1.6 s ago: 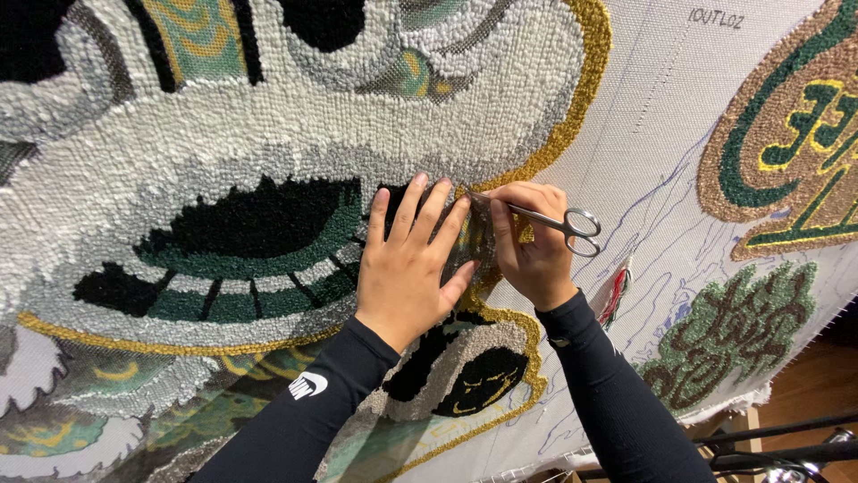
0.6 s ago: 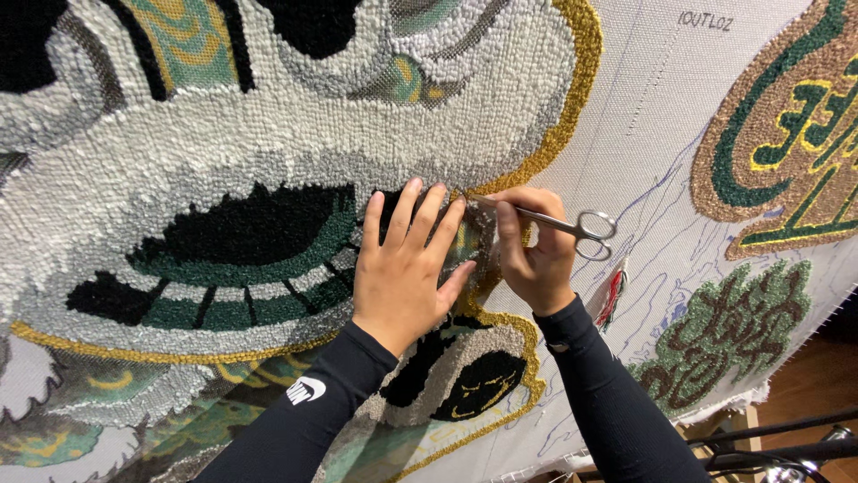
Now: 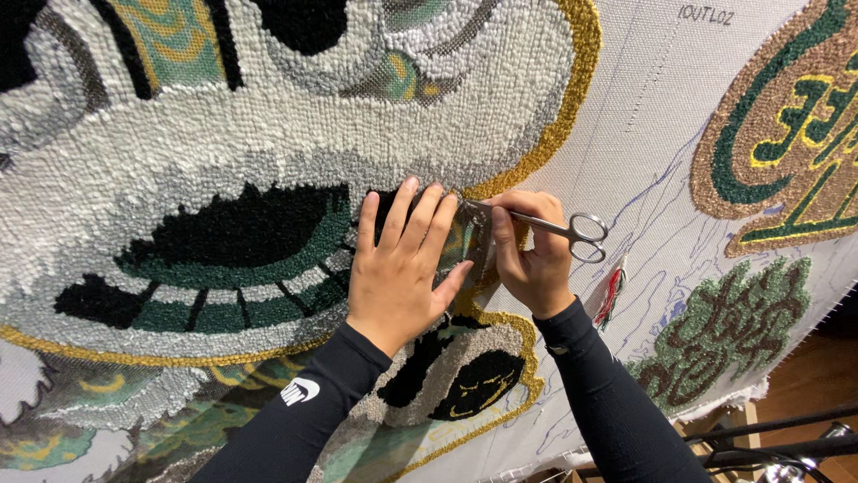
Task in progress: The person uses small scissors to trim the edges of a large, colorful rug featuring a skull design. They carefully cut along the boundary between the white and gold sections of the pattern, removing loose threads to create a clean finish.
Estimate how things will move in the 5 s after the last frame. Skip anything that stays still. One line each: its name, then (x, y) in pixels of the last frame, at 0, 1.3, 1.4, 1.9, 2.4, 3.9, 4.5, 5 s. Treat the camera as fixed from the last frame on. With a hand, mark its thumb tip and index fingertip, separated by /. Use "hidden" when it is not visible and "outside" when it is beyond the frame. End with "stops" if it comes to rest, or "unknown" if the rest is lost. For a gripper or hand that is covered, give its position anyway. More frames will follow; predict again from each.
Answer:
left hand: (468, 263)/(450, 196) (470, 273)/(464, 207) (469, 275)/(465, 208) (472, 276)/(468, 211) (472, 274)/(466, 212) stops

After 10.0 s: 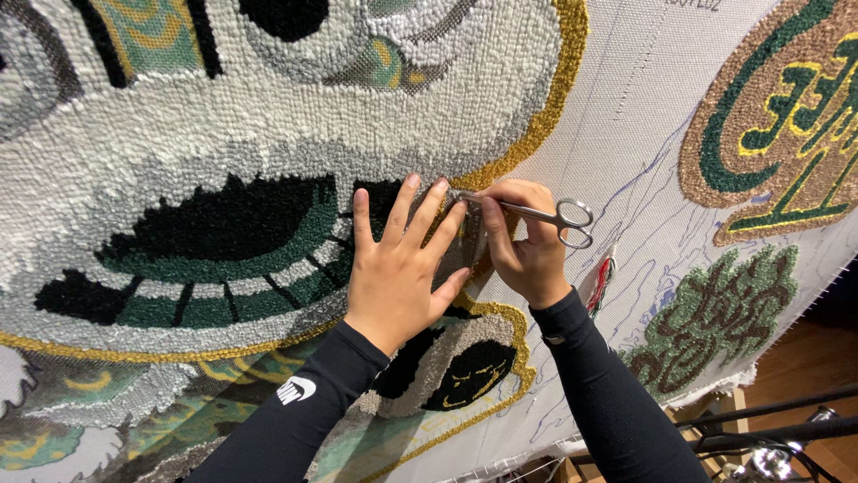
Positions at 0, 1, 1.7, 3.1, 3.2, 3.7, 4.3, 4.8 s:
small silver scissors: (532, 213) (535, 213) (558, 220) (556, 228) (553, 227) (556, 226) (535, 219) (547, 219)
right hand: (487, 202)/(488, 198) (486, 201)/(487, 195) (509, 205)/(509, 197) (508, 214)/(509, 206) (504, 212)/(507, 205) (507, 213)/(508, 204) (493, 206)/(494, 200) (500, 208)/(502, 202)

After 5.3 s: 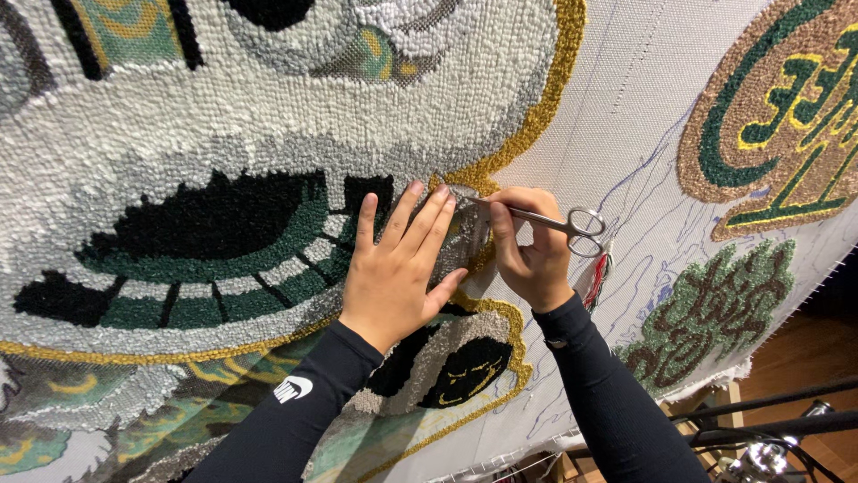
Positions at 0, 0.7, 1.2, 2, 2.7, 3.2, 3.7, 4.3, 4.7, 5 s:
small silver scissors: (542, 219) (523, 219) (550, 223) (541, 219) (535, 222) (535, 224) (536, 227) (535, 229) (550, 230) (565, 230)
right hand: (492, 207)/(496, 199) (481, 208)/(484, 202) (501, 207)/(502, 200) (495, 207)/(496, 201) (490, 206)/(493, 201) (491, 210)/(494, 204) (490, 212)/(493, 209) (488, 213)/(489, 206) (504, 211)/(505, 205) (521, 213)/(522, 205)

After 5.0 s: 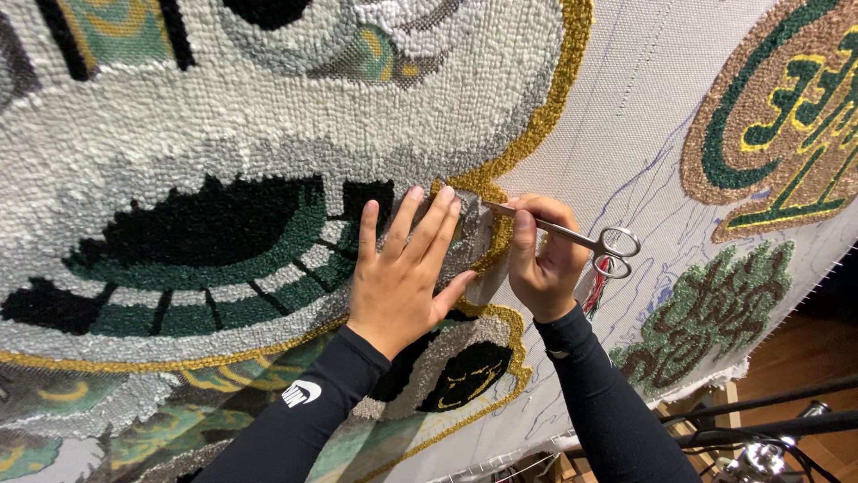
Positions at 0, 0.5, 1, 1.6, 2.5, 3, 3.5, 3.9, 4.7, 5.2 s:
small silver scissors: (566, 232) (541, 221) (553, 223) (540, 223) (539, 218) (550, 219) stops
left hand: (471, 272)/(456, 202) (476, 272)/(459, 199) (480, 272)/(466, 196) (476, 272)/(467, 197) (478, 268)/(465, 192) (479, 262)/(463, 186) stops
right hand: (522, 215)/(523, 207) (499, 205)/(500, 198) (509, 205)/(512, 197) (499, 207)/(502, 201) (496, 201)/(500, 193) (505, 205)/(507, 194) (507, 206)/(509, 198) (503, 206)/(506, 196) stops

